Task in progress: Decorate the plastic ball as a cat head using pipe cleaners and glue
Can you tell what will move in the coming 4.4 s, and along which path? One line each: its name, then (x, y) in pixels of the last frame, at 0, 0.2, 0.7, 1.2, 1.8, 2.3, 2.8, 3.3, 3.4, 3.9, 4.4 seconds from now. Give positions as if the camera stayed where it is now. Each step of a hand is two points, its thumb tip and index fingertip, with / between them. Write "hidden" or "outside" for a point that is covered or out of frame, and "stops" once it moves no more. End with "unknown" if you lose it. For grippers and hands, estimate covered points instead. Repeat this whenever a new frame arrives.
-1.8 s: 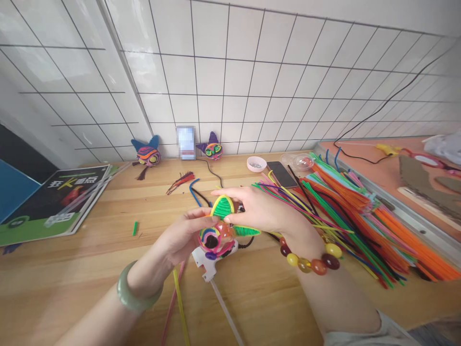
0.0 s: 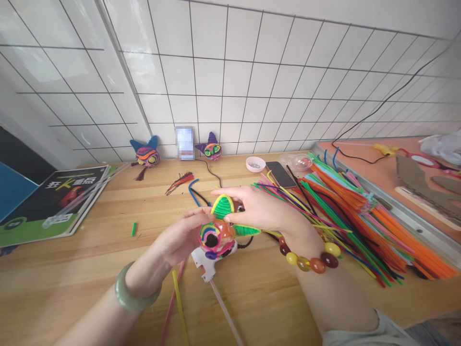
pipe-cleaner cat head with green ears: (222, 228) (222, 228) (221, 228) (221, 228) (208, 208) (202, 200) (206, 201) (199, 195) stops
left hand: (218, 217)/(219, 215) (219, 220)/(218, 216) (218, 222)/(218, 215) (218, 219)/(220, 215) (198, 198)/(205, 193) (191, 191)/(196, 186) (209, 209)/(206, 195) (198, 201)/(199, 191) (197, 201)/(197, 191) (193, 200)/(195, 191) (192, 199)/(194, 192)
right hand: (231, 216)/(211, 194) (230, 216)/(211, 194) (229, 217)/(209, 194) (228, 217)/(209, 191) (220, 190)/(217, 170) (211, 190)/(216, 203) (213, 188)/(210, 192) (200, 211)/(198, 184) (200, 211)/(198, 184) (195, 209)/(199, 188) (196, 209)/(200, 187)

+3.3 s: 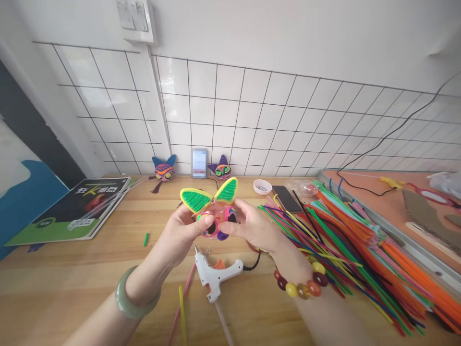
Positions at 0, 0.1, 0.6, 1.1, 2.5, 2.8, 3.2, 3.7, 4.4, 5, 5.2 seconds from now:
right hand: (216, 226)/(214, 202) (216, 225)/(214, 201) (213, 223)/(214, 205) (213, 223)/(215, 205) (213, 223)/(216, 206) (213, 223)/(216, 205) (213, 226)/(215, 206) stops

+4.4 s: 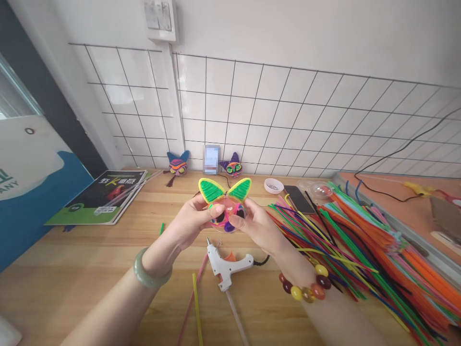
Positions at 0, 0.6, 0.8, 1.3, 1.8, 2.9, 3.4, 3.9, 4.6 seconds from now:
pipe-cleaner cat head with green ears: (226, 207) (229, 206) (228, 207) (228, 208) (228, 209) (228, 207) (237, 198) (229, 200) (205, 196)
left hand: (224, 207)/(228, 203) (225, 206)/(226, 201) (225, 208)/(227, 202) (226, 209)/(228, 203) (227, 211)/(228, 203) (227, 224)/(232, 204) (219, 223)/(224, 177) (215, 199)/(213, 175) (194, 188)/(202, 174)
right hand: (228, 216)/(227, 203) (228, 218)/(229, 205) (229, 219)/(229, 204) (230, 221)/(229, 204) (232, 225)/(229, 203) (235, 220)/(229, 197) (238, 218)/(249, 195) (233, 220)/(237, 208) (237, 228)/(225, 215)

